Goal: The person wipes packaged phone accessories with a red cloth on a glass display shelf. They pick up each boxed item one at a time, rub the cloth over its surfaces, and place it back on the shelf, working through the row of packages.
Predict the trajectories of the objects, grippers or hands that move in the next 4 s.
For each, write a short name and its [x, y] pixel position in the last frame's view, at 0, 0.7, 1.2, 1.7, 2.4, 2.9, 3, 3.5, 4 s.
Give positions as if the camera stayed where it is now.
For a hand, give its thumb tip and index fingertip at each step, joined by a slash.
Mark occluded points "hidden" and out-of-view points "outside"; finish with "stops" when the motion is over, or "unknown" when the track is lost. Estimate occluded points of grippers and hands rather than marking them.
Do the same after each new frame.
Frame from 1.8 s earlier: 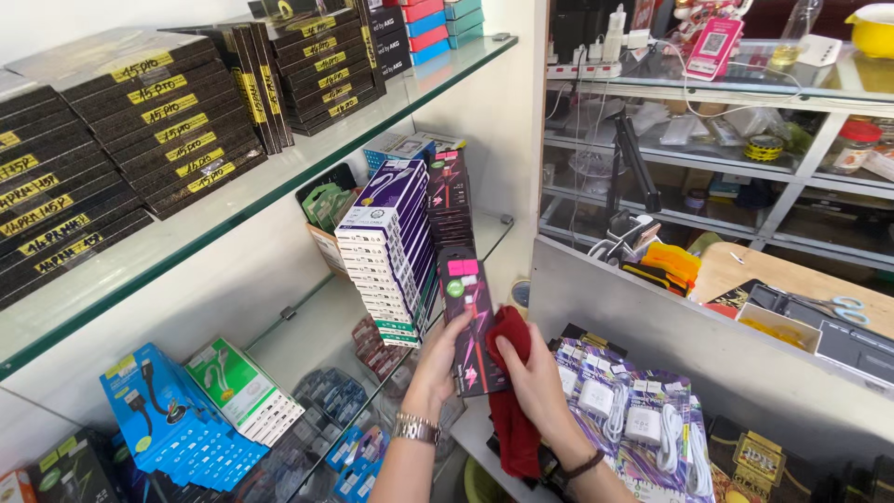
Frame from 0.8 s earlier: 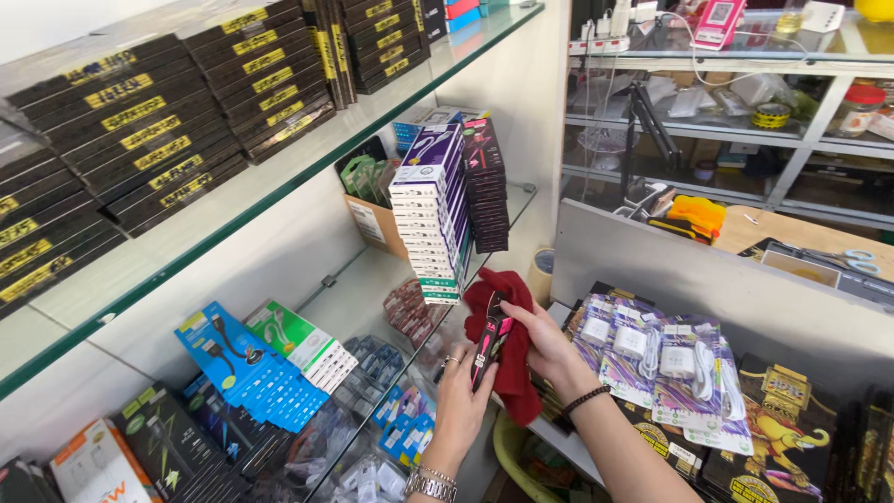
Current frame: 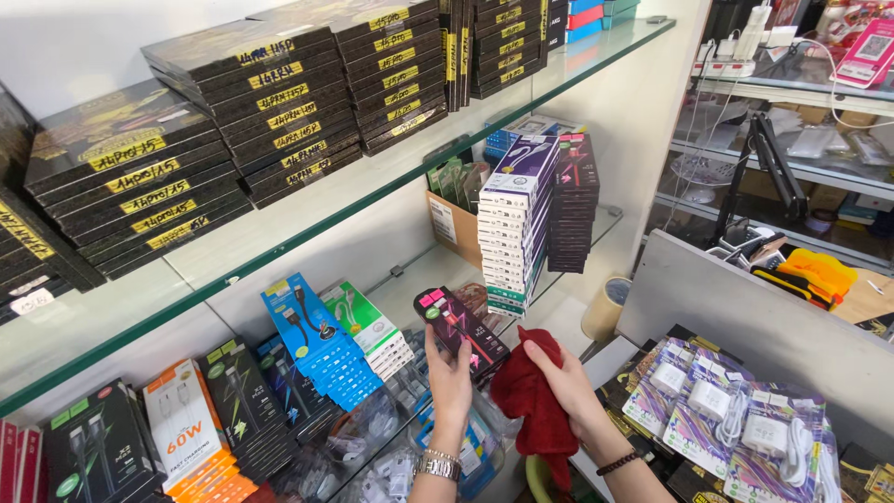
red cloth: [534, 394] [431, 323] [429, 338] stops
black and pink cable box: [462, 333] [439, 294] stops
stack of purple and white cable boxes: [517, 198] [517, 198] [517, 198] [516, 190] [801, 388] outside outside outside outside
stack of purple and green cable boxes: [510, 289] [510, 289] [510, 289] [510, 289] [510, 289] [510, 289] [510, 289] [510, 289] [531, 249]
left hand: [469, 342]/[431, 325] [398, 287]/[385, 279] [440, 206]/[459, 208] [491, 191]/[507, 196] [762, 432]/[764, 389] outside/[873, 471] [878, 476]/[826, 422] [475, 272]/[462, 278] [513, 241]/[530, 256]
right hand: [533, 344]/[525, 344] [408, 317]/[427, 284] [567, 219]/[552, 230] [514, 191]/[504, 192] [806, 454]/[798, 401] outside outside [590, 303]/[589, 303] [540, 251]/[534, 261]

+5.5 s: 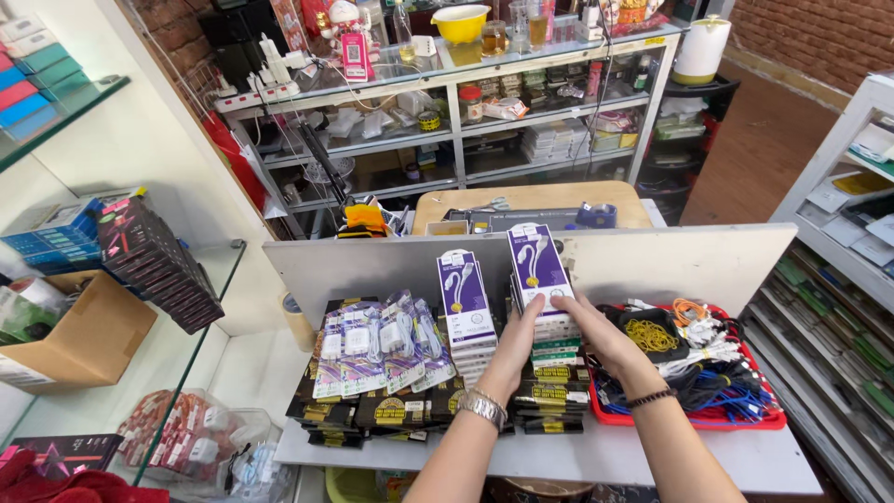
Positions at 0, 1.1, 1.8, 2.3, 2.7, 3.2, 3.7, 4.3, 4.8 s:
red cloth: [63, 486] [63, 486] [63, 486] [66, 444] [102, 441] [168, 358] [166, 425] [137, 368] [165, 378]
stack of purple and green cable boxes: [543, 286] [499, 289] stops
white charger in purple blister pack: [395, 342] [369, 344] [206, 400] outside [231, 485] [198, 423] [64, 473] [168, 419] [138, 412]
white charger in purple blister pack: [430, 342] [394, 331] [359, 331] stops
left hand: [544, 296]/[544, 293] [378, 341]/[346, 336] [175, 400]/[205, 373] outside/[22, 478] [118, 459]/[159, 432] [153, 422]/[168, 412] [53, 458]/[74, 448] [116, 403]/[97, 421] [110, 399]/[74, 420]
right hand: [556, 300]/[566, 283] [398, 346]/[428, 308] [255, 340]/[260, 327] [80, 445]/[77, 411] [76, 420]/[94, 378] [160, 353]/[161, 338] [140, 429]/[124, 389] [127, 362]/[126, 377] [143, 366]/[156, 366]

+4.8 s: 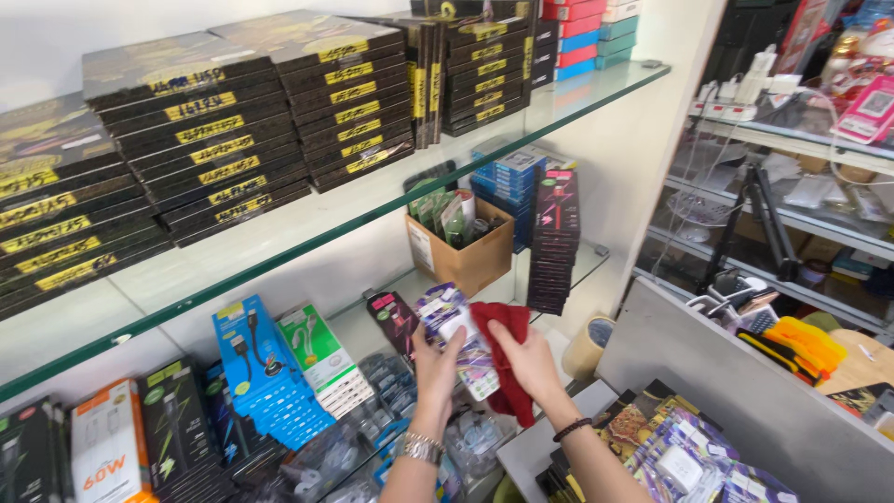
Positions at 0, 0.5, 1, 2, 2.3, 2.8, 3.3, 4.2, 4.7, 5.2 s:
red cloth: [506, 352] [494, 346] [442, 332] [830, 491] [669, 456] [515, 386] [431, 367] [441, 406] [465, 406] [525, 369]
black and pink cable box: [395, 324] [395, 324] [365, 330] [377, 342] stops
white charger in purple blister pack: [458, 340] [430, 307] stops
white charger in purple blister pack: [682, 469] hidden hidden [696, 483] [651, 401] [517, 485] [397, 415] [341, 368] [394, 369] [418, 287]
left hand: [463, 331]/[431, 317] [431, 301]/[402, 275] [409, 343]/[393, 321] [710, 496]/[655, 437] [610, 400]/[653, 409] [526, 413]/[508, 376] [430, 425]/[418, 401] [360, 367]/[320, 362] [411, 367]/[383, 353] [432, 284]/[397, 277]
right hand: [496, 324]/[498, 325] [484, 348]/[490, 315] [433, 332]/[446, 305] [838, 460]/[880, 456] [629, 439]/[670, 418] [514, 382]/[535, 349] [416, 350]/[427, 333] [426, 424]/[430, 382] [455, 389]/[457, 365] [523, 351]/[526, 345]

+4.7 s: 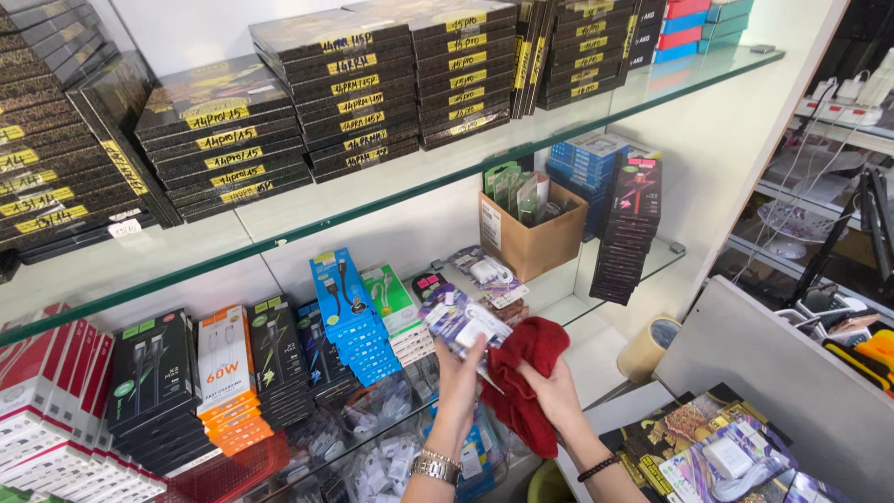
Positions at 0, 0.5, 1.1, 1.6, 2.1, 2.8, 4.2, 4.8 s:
red cloth: [525, 377] [586, 357] [636, 353] [807, 423] [632, 398] [535, 346] [556, 346] [565, 352]
white charger in purple blister pack: [467, 327] [492, 258] [510, 271] [510, 271] [510, 271] [510, 271] [510, 271] hidden
white charger in purple blister pack: [726, 462] [726, 462] [726, 462] [731, 475] [617, 355] [509, 364] [483, 262] [488, 260]
left hand: [477, 334]/[449, 320] [501, 262]/[466, 253] [558, 319]/[558, 315] [745, 490]/[705, 428] [596, 372]/[629, 376] [529, 394]/[520, 368] [483, 241]/[454, 240] [481, 231]/[448, 253]
right hand: [515, 362]/[519, 340] [586, 338]/[589, 334] [634, 333]/[661, 320] [805, 404]/[850, 409] [617, 397]/[652, 373] [526, 333]/[532, 315] [559, 322]/[554, 313] [570, 329]/[563, 328]

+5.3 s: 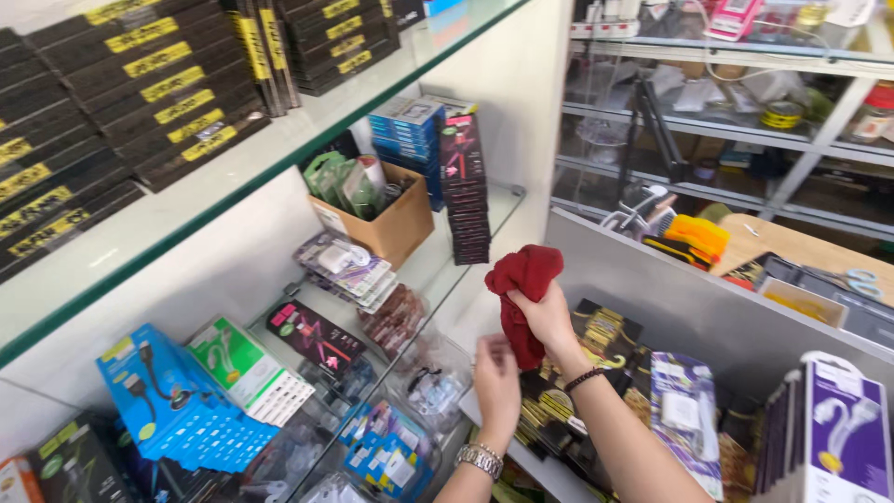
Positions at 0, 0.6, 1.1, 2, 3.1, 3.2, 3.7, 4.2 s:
red cloth: [524, 293] [650, 312] [542, 349] [427, 308] [460, 334] [457, 333] [449, 322] [400, 327]
white charger in purple blister pack: [684, 419] [692, 401] [509, 325] [411, 377] [330, 247] [326, 247] [330, 247] [336, 253]
left hand: [510, 347]/[505, 338] [673, 398]/[651, 365] [490, 323]/[517, 319] [435, 384]/[423, 353] [313, 220]/[278, 249] [314, 225]/[293, 237] [307, 221]/[275, 245] [368, 325]/[339, 311]
right hand: [510, 291]/[519, 274] [634, 301]/[656, 292] [534, 350]/[553, 317] [411, 291]/[408, 289] [458, 307]/[450, 307] [454, 306]/[448, 308] [449, 293]/[441, 292] [387, 303]/[385, 300]

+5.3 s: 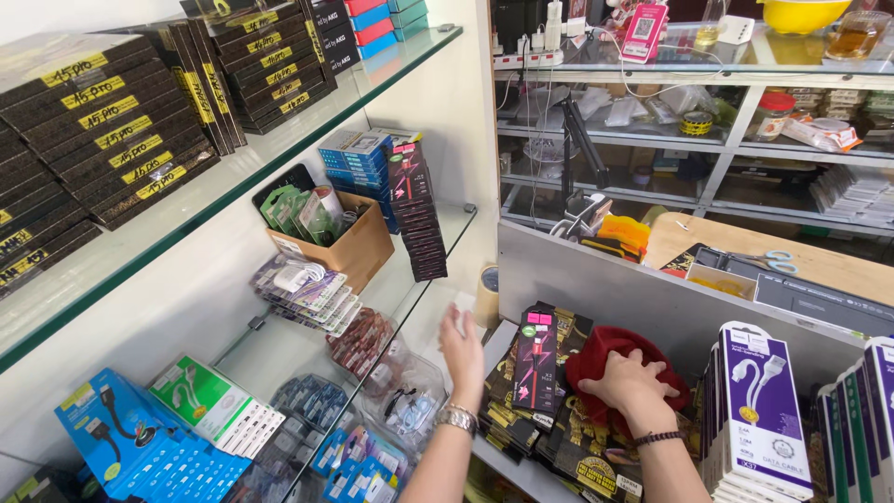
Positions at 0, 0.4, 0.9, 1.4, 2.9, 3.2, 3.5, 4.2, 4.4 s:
red cloth: [622, 366] [631, 370] [631, 370] [631, 370] [631, 370] [631, 370] [630, 368] [766, 368] [670, 344]
tall stack of black and pink cable boxes: [412, 191] [412, 191] [413, 190] [545, 299] [558, 399] stops
short stack of black and pink cable boxes: [427, 263] [427, 263] [427, 263] [427, 263] [434, 251] [486, 255] [589, 281] [637, 383] [598, 301]
left hand: [468, 308]/[450, 299] [377, 193]/[387, 211] [402, 191]/[420, 207] [525, 333]/[536, 331] [423, 252]/[435, 261] [460, 276]/[484, 276] [550, 314]/[570, 297] [627, 390]/[611, 368] [581, 351]/[585, 322]
right hand: [581, 386]/[615, 359] [467, 233]/[474, 238] [433, 196]/[431, 213] [552, 316]/[552, 314] [441, 261]/[460, 261] [539, 288]/[565, 259] [615, 379]/[647, 350] [742, 340]/[767, 320] [642, 337]/[660, 300]

